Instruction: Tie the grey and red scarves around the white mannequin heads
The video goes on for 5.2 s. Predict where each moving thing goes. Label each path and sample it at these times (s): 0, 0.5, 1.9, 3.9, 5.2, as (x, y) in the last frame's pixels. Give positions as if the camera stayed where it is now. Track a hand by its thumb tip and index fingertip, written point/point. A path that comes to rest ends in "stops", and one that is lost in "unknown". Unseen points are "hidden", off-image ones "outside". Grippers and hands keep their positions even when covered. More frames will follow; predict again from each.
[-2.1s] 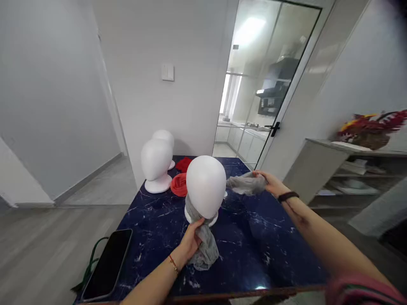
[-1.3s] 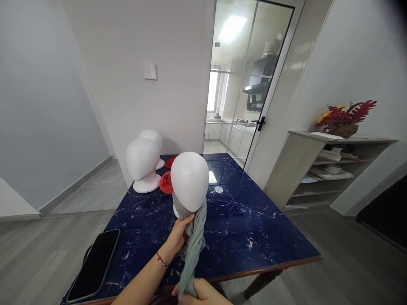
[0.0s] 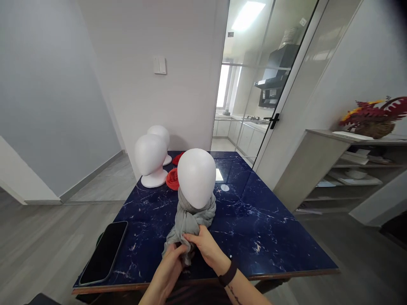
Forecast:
grey scarf: (189, 223) (191, 223) (197, 222) (193, 225) (198, 231)
left hand: (189, 241)/(189, 235) (155, 220)/(159, 221) (174, 251)/(183, 236) unknown
right hand: (183, 235)/(186, 228) (196, 252)/(193, 223) (209, 216)/(209, 222) (200, 217)/(196, 215) (199, 223)/(200, 225)

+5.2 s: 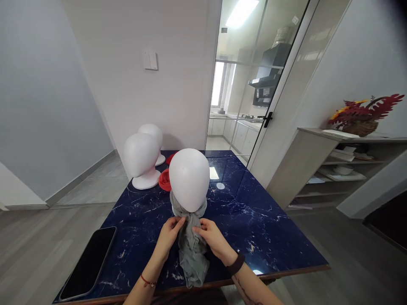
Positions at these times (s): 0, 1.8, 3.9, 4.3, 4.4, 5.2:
grey scarf: (191, 233) (194, 226) (223, 165) stops
white mannequin head: (189, 180) (201, 170) (229, 140) stops
left hand: (184, 217)/(185, 220) (193, 195)/(192, 189) unknown
right hand: (192, 226)/(194, 227) (215, 190)/(213, 193) unknown

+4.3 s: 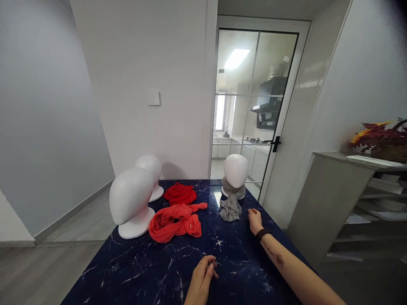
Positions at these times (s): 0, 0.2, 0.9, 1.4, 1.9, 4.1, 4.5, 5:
white mannequin head: (132, 199) (132, 199) (132, 200) (133, 200) hidden (164, 233) stops
coral red scarf: (176, 222) (176, 222) (176, 222) (170, 225) (185, 227) outside outside outside
left hand: (211, 262)/(218, 261) (210, 263)/(217, 263) (136, 237)/(128, 230) (143, 218)/(126, 216) unknown
right hand: (246, 203)/(248, 203) (238, 232)/(240, 228) (185, 272)/(183, 264) (182, 233)/(183, 219) (199, 225)/(198, 226) (304, 294)/(293, 282) (275, 295)/(280, 270) outside

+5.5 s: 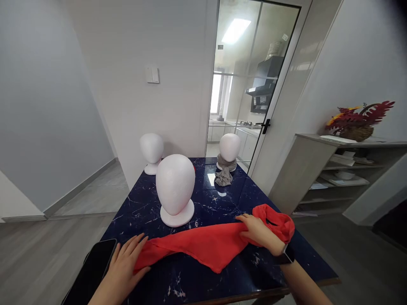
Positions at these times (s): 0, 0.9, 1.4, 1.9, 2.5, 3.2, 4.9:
coral red scarf: (213, 243) (208, 225) (200, 142) (207, 208) (209, 217) (214, 223) (205, 224)
left hand: (141, 260)/(149, 239) (169, 284)/(179, 279) (125, 165)/(125, 167) (149, 204)/(147, 202) (175, 221)/(175, 218) (178, 226)/(180, 219) (169, 220)/(173, 211)

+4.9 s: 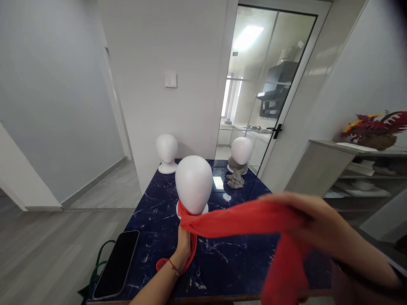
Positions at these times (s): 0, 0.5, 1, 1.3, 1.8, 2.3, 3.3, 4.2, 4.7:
coral red scarf: (229, 220) (175, 198) (186, 215) (189, 218) (194, 218) (195, 228) (198, 229) (197, 232) (203, 231)
left hand: (190, 216)/(191, 208) (191, 215)/(190, 210) (194, 215)/(194, 216) (193, 214)/(193, 215) (198, 218)/(199, 223) (194, 231)/(184, 223) unknown
right hand: (277, 222)/(261, 209) (171, 147)/(176, 147) (214, 177)/(217, 178) (217, 215)/(218, 225) (201, 229)/(198, 231) (203, 235)/(201, 228) (200, 249)/(196, 238) (212, 239)/(206, 236) (210, 239)/(204, 231)

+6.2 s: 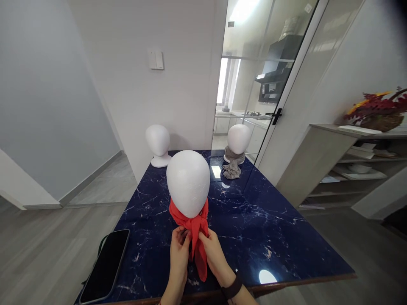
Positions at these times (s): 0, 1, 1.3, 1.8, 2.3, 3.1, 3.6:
coral red scarf: (193, 225) (192, 221) (191, 220) (189, 221) (187, 222) (183, 220) (190, 226)
left hand: (190, 231)/(185, 228) (192, 228)/(189, 227) (189, 230)/(188, 231) (169, 235)/(175, 229) (175, 245)/(172, 231) (178, 228)/(178, 233) (191, 227)/(192, 232)
right hand: (195, 230)/(193, 229) (203, 217)/(204, 220) (203, 216)/(205, 217) (204, 215)/(207, 218) (206, 214)/(208, 217) (214, 199)/(212, 203) (193, 251)/(188, 253)

